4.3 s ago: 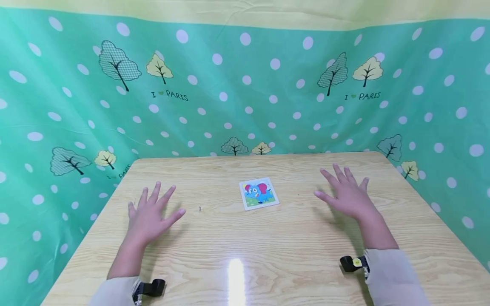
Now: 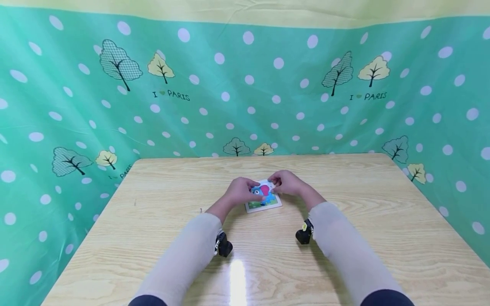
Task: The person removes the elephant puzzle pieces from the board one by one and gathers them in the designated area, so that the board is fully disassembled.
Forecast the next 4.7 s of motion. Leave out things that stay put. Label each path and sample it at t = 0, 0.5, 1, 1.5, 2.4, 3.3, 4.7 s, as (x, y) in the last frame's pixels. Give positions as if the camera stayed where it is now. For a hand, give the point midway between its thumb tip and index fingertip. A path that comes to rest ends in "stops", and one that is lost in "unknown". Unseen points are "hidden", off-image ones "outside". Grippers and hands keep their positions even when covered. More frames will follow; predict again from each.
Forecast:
white puzzle piece with pink ear tip: (266, 186) (266, 186) (266, 186) (266, 186) (266, 186) (272, 184) (294, 174)
right hand: (268, 187) (269, 188) (268, 188) (268, 187) (267, 185) (273, 184) (295, 174)

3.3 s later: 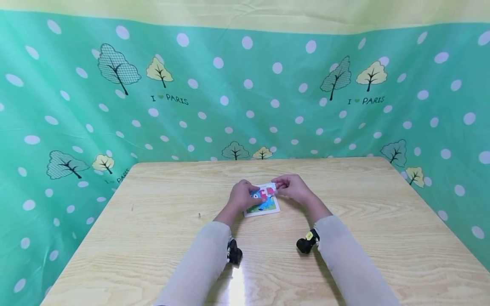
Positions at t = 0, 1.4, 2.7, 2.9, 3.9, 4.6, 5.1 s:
white puzzle piece with pink ear tip: (271, 189) (293, 179) (296, 178) (296, 179) hidden hidden (296, 178)
right hand: (272, 189) (294, 178) (298, 178) (298, 178) (284, 179) (272, 189) (268, 197)

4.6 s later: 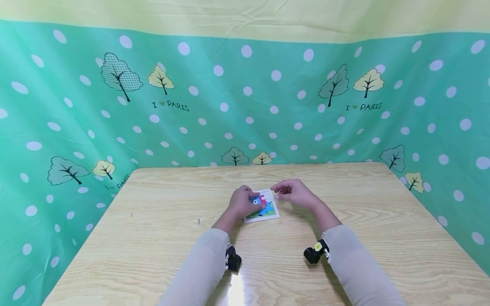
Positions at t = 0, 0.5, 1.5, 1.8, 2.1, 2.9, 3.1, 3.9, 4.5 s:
right hand: (271, 195) (268, 203) (268, 204) (268, 205) (268, 204) (268, 204) (268, 204) (271, 197) (276, 196)

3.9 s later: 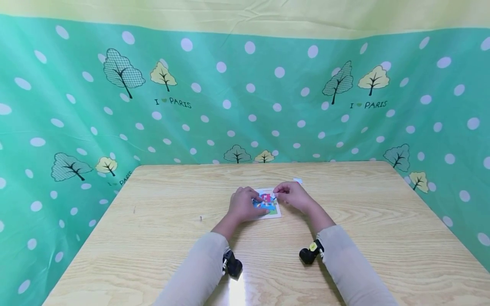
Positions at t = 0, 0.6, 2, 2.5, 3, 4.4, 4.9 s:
pink, blue and white puzzle piece: (270, 198) (276, 196) (305, 187) (312, 184) stops
right hand: (273, 196) (279, 194) (307, 186) (313, 187) (318, 185) (316, 182) (315, 180)

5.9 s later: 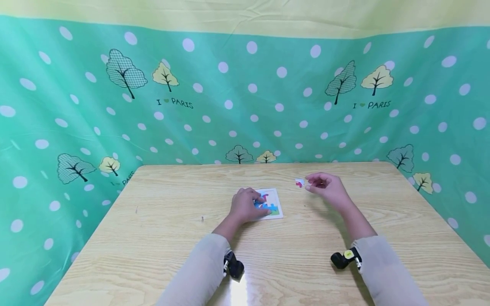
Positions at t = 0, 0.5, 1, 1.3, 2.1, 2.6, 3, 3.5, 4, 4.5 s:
blue and green puzzle piece: (274, 210) (274, 210) (274, 210) (274, 210) (274, 210) (273, 210) (272, 209) (275, 206) (283, 201) (294, 194)
right hand: (306, 184) (293, 192) (280, 197) (274, 202) (272, 210) (273, 210) (274, 208) (276, 201) (285, 197) (295, 192)

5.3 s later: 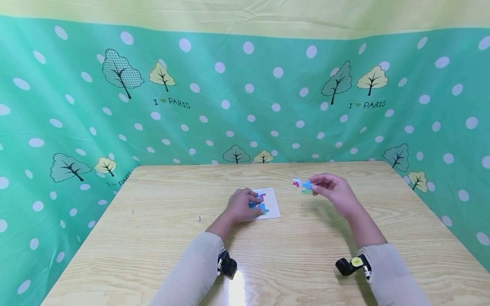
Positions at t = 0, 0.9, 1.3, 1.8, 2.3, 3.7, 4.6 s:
blue and green puzzle piece: (307, 188) (323, 183) (329, 182) (333, 181) (332, 181) (329, 180) (328, 180)
right hand: (310, 185) (327, 180) (332, 180) (336, 179) (336, 178) (331, 183) (329, 178)

